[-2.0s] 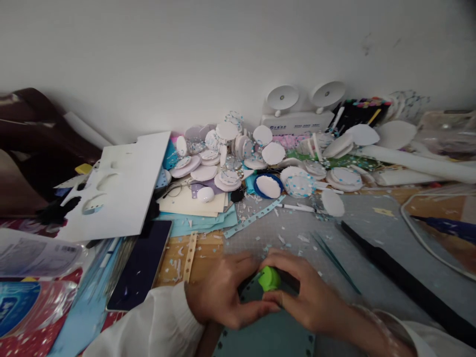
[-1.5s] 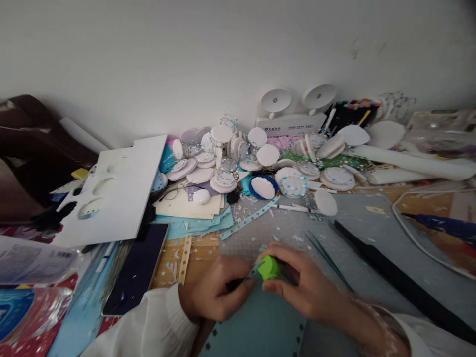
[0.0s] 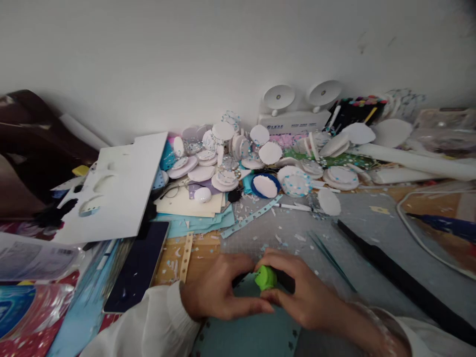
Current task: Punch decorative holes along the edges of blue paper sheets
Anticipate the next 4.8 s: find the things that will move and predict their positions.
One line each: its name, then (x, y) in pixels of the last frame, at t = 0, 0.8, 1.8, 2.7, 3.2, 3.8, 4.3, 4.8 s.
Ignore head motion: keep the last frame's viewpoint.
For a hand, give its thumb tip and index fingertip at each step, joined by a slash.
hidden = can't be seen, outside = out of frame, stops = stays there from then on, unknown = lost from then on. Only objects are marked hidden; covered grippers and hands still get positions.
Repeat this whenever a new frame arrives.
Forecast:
green craft hole punch: (266, 279) (274, 260) (275, 242) (274, 264) (273, 269) (268, 273) (268, 269) (274, 269)
light blue paper sheet: (249, 331) (255, 321) (255, 324) (251, 319) (250, 321) (246, 324) (245, 319) (243, 312)
left hand: (276, 313)/(254, 289) (257, 271)/(239, 289) (260, 275)/(244, 291) (253, 262)/(259, 270) (254, 265)/(260, 269) (274, 303)/(270, 261) (260, 261)/(272, 257) (256, 253)/(265, 254)
right hand: (264, 289)/(262, 286) (266, 270)/(268, 265) (277, 238)/(266, 240) (266, 280)/(262, 264) (265, 283)/(273, 278) (267, 281)/(266, 280) (261, 280)/(257, 271) (268, 283)/(271, 275)

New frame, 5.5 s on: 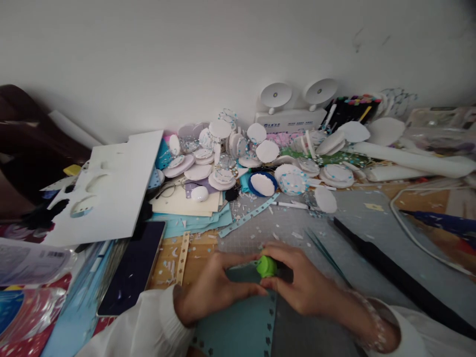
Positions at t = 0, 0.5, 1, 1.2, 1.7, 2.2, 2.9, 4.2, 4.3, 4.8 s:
green craft hole punch: (266, 267) (275, 266) (271, 267) (269, 272) (277, 253) (287, 230) (312, 252) (313, 259) (311, 255) (311, 250)
light blue paper sheet: (238, 318) (237, 311) (238, 317) (237, 321) (244, 307) (245, 304) (254, 301) (116, 192) stops
bright blue paper sheet: (163, 155) (163, 155) (163, 155) (163, 155) (163, 155) (163, 155) (163, 155) (163, 155) (163, 155) (160, 131)
left hand: (268, 295)/(267, 259) (256, 257)/(265, 259) (268, 298)/(260, 251) (270, 296)/(262, 260) (252, 258)/(262, 256) (253, 259)/(257, 260) (258, 262)/(254, 264) (151, 145)/(148, 139) unknown
right hand: (266, 277)/(267, 277) (268, 283)/(271, 273) (271, 278)/(264, 270) (273, 280)/(263, 274) (268, 263)/(271, 258) (292, 220)/(268, 229) (279, 253)/(286, 257) (288, 251)/(293, 262) (289, 248)/(292, 259) (290, 243)/(291, 256)

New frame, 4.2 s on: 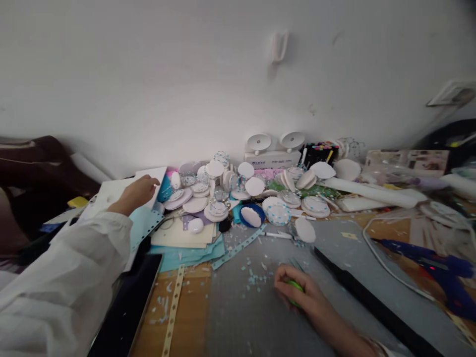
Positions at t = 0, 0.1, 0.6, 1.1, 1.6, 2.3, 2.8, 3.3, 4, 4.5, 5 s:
green craft hole punch: (295, 289) (294, 284) (294, 280) (293, 280) (294, 274) (296, 267) stops
bright blue paper sheet: (165, 188) (165, 188) (166, 170) (168, 150) (191, 176) outside outside outside outside outside outside
right hand: (273, 280)/(280, 292) (273, 277)/(279, 290) (274, 272)/(279, 286) (273, 272)/(278, 286) (297, 265)/(287, 262) (295, 329)/(281, 311) (296, 305)/(294, 307) (276, 318)/(274, 325) outside/(275, 337) outside/(267, 336) outside/(293, 336)

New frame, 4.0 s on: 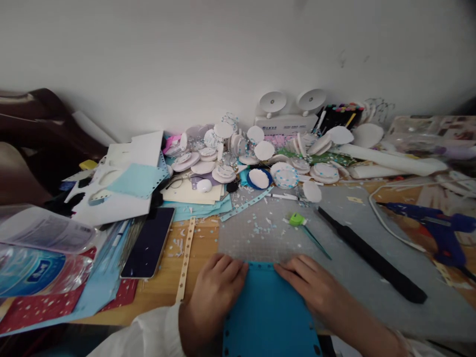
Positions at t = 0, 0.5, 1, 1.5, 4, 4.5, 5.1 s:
bright blue paper sheet: (269, 312) (267, 307) (269, 309) (256, 306) (243, 297) (242, 300) (253, 310)
long black knife: (370, 255) (370, 255) (370, 255) (370, 255) (320, 305) (307, 286) (312, 303)
bright blue punched paper strip: hidden hidden hidden hidden (267, 276) (268, 278) (275, 296)
left hand: (246, 276)/(250, 268) (274, 311)/(259, 264) (249, 310)/(242, 269) (257, 282)/(251, 252) (255, 309)/(264, 263) (258, 312)/(260, 261) (255, 330)/(256, 265)
right hand: (289, 283)/(272, 270) (284, 289)/(266, 268) (301, 301)/(289, 269) (319, 312)/(306, 283) (338, 326)/(316, 293) (311, 301)/(292, 273) (321, 320)/(299, 289)

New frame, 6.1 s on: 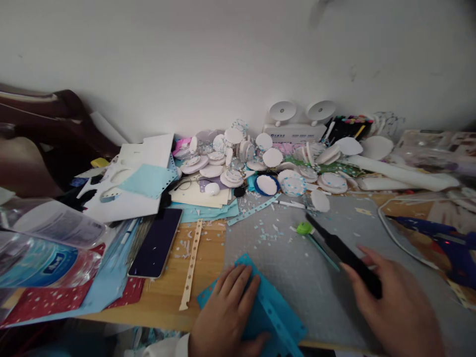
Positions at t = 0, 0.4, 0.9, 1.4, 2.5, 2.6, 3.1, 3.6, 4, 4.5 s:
green craft hole punch: (304, 229) (304, 229) (304, 229) (304, 229) (279, 228) (278, 229) (281, 231) (274, 238) stops
bright blue paper sheet: (254, 311) (256, 312) (267, 320) (282, 330) (255, 281) (256, 281) (261, 279) (261, 274) (262, 278) (263, 279)
long black knife: (348, 257) (372, 270) stops
bright blue punched paper strip: (277, 322) (261, 331) hidden hidden hidden hidden hidden hidden hidden hidden
left hand: (262, 337)/(262, 279) (256, 326)/(261, 290) unknown
right hand: (344, 268)/(351, 247) (345, 286)/(343, 273) unknown

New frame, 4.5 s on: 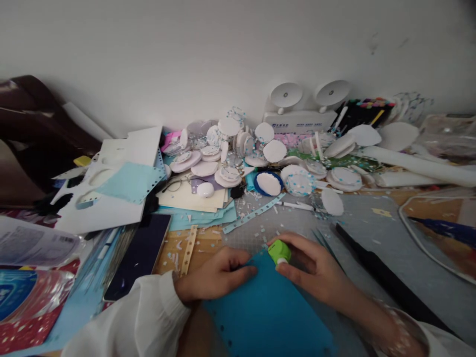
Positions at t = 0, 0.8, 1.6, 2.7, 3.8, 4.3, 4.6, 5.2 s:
green craft hole punch: (280, 252) (272, 263) (266, 275) (270, 264) (261, 275) (264, 280) (265, 277) (262, 269)
bright blue paper sheet: (266, 313) (264, 319) (263, 330) (260, 320) (260, 324) (261, 327) (264, 325) (256, 323)
left hand: (264, 269)/(242, 282) (265, 272)/(245, 283) (277, 304)/(252, 287) (255, 277)/(254, 272) (261, 281)/(263, 266) (268, 285)/(262, 271) (268, 286)/(265, 267) (277, 290)/(267, 268)
right hand: (274, 263)/(270, 244) (265, 284)/(263, 263) (264, 286)/(263, 283) (267, 273)/(262, 256) (273, 277)/(264, 272) (269, 263)/(265, 276) (275, 258)/(275, 272) (270, 292)/(256, 268)

